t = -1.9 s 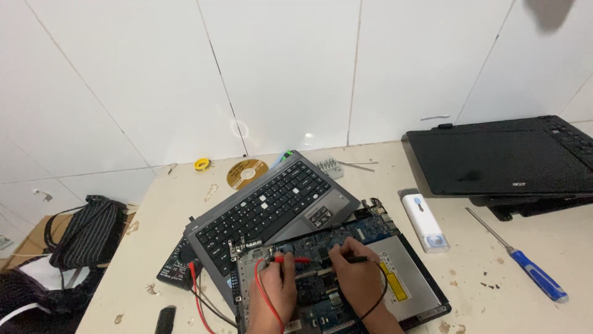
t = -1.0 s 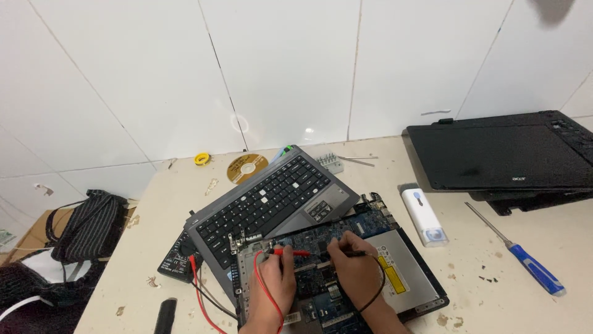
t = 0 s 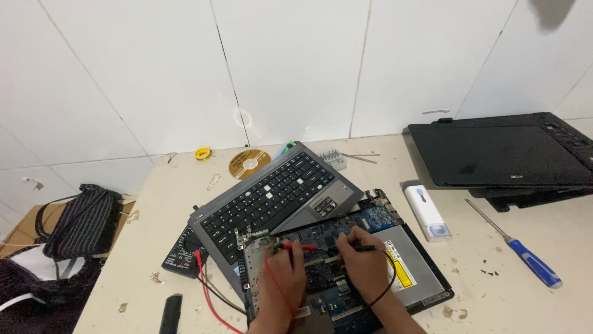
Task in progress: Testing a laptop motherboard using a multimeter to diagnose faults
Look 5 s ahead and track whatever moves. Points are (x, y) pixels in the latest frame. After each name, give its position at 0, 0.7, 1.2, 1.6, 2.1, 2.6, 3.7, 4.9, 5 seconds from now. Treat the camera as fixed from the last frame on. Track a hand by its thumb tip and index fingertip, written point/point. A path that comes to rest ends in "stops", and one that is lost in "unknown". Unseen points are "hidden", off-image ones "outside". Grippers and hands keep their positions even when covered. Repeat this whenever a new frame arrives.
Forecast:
left hand: (299, 245)/(298, 261) (300, 245)/(300, 259) (299, 245)/(301, 259) (299, 244)/(299, 265) (298, 244)/(301, 263) (300, 246)/(301, 265) (301, 246)/(302, 257) (300, 235)/(299, 262) (286, 237)/(283, 270)

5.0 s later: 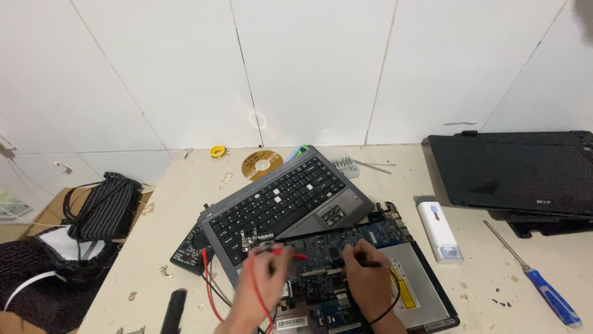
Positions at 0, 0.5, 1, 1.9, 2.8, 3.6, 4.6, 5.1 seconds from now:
red multimeter probe: (288, 253) (261, 280) (266, 277) stops
black multimeter probe: (365, 263) (351, 274) (324, 272) (328, 277) (329, 276) (330, 276) (325, 277) (325, 277)
left hand: (288, 248)/(283, 280) (258, 274)/(263, 283) (271, 287)/(266, 270) (264, 278)/(262, 285) (265, 274)/(264, 293) (264, 273)/(264, 290) (265, 273)/(267, 286) (270, 287)/(265, 269)
right hand: (346, 246)/(362, 267) (332, 255)/(346, 272) (303, 256)/(314, 276) (304, 262)/(319, 282) (305, 262)/(319, 282) (304, 262)/(318, 280) (301, 262)/(311, 277) (300, 263)/(311, 278)

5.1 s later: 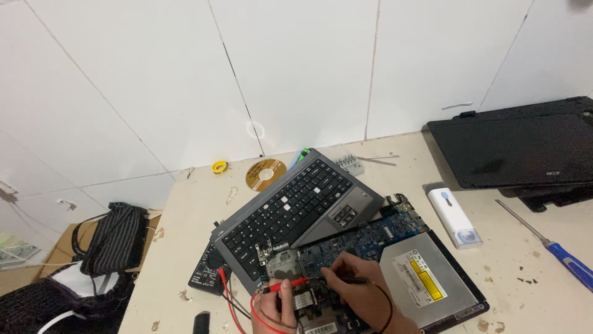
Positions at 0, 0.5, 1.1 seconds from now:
left hand: (293, 296)/(286, 278) (289, 293)/(285, 282) (286, 277)/(285, 295)

